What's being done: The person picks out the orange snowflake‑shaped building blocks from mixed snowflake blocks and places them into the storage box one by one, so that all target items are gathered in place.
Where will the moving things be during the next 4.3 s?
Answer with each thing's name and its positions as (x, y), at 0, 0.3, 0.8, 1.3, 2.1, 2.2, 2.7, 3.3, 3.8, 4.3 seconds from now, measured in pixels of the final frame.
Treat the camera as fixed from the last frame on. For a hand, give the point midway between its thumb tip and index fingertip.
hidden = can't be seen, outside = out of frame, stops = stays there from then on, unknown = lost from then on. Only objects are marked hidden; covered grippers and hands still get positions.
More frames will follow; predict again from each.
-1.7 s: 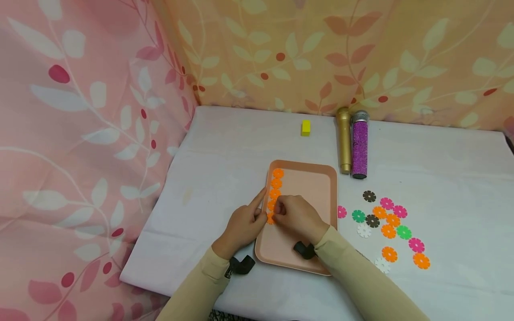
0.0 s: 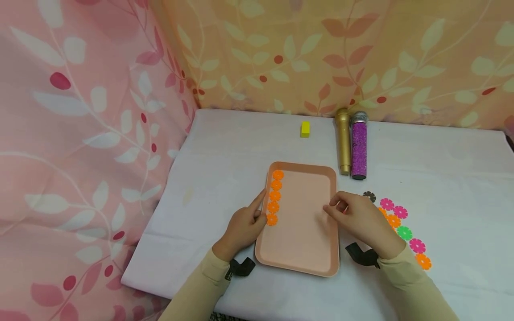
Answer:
orange snowflake block: (382, 212) (382, 212) (382, 212) (380, 212) (380, 211) (379, 210) (367, 206) (338, 200) (304, 209) (282, 222)
right hand: (327, 210) (347, 209) (378, 213) (381, 214) (386, 211) (385, 210) (372, 207) (343, 202) (309, 210) (285, 223)

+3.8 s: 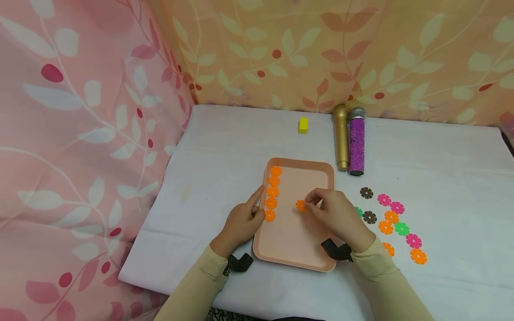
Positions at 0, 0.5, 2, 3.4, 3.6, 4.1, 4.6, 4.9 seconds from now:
orange snowflake block: (301, 205) (279, 218) (266, 228) stops
right hand: (306, 207) (282, 219) (273, 227) (326, 225) (338, 224) (376, 225) (386, 226) (384, 229)

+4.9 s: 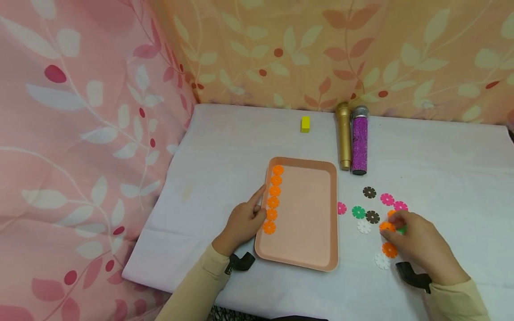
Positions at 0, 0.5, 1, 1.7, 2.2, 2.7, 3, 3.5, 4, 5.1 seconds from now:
orange snowflake block: (387, 228) (376, 221) (347, 211) (298, 217) (273, 230) (268, 241) stops
right hand: (387, 229) (377, 220) (350, 214) (303, 219) (278, 232) (278, 239) (277, 244) (279, 237) (306, 229) (380, 245)

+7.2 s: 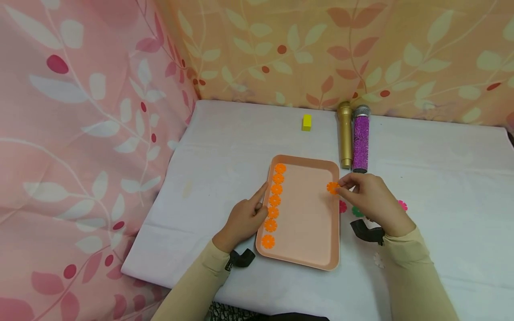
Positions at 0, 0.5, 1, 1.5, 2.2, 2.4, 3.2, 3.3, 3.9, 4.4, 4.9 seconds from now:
orange snowflake block: (333, 188) (306, 176) (295, 171) stops
right hand: (338, 191) (309, 178) (300, 171) (302, 178) (303, 174) (302, 173) (337, 188) (344, 191) (379, 206) (393, 216) (394, 215)

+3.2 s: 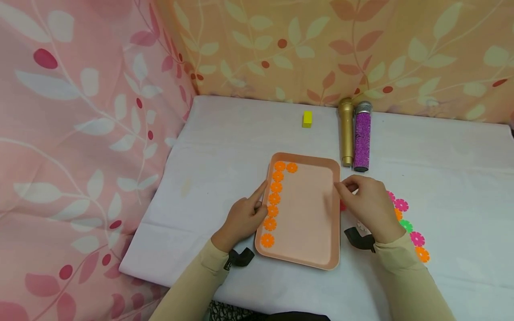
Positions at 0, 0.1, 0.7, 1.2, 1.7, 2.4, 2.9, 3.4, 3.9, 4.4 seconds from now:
orange snowflake block: (398, 214) (398, 214) (398, 214) (396, 213) (396, 212) (372, 196) (347, 181) (324, 174) (302, 174) (291, 178)
right hand: (338, 187) (345, 190) (381, 205) (394, 216) (396, 214) (378, 200) (355, 185) (330, 178) (307, 178) (297, 181)

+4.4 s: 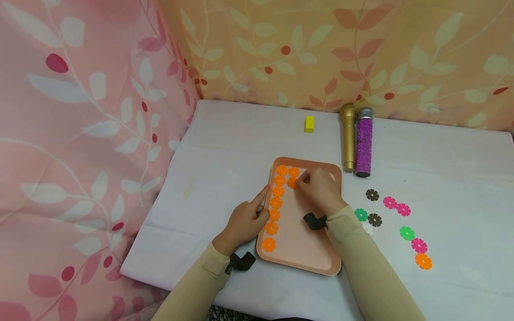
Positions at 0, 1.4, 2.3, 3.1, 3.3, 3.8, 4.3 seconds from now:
orange snowflake block: (423, 261) (423, 261) hidden (429, 259) (422, 253) (366, 215) (324, 192)
right hand: (299, 184) (321, 195) (407, 239) (429, 257) (424, 252) (371, 216) (328, 193)

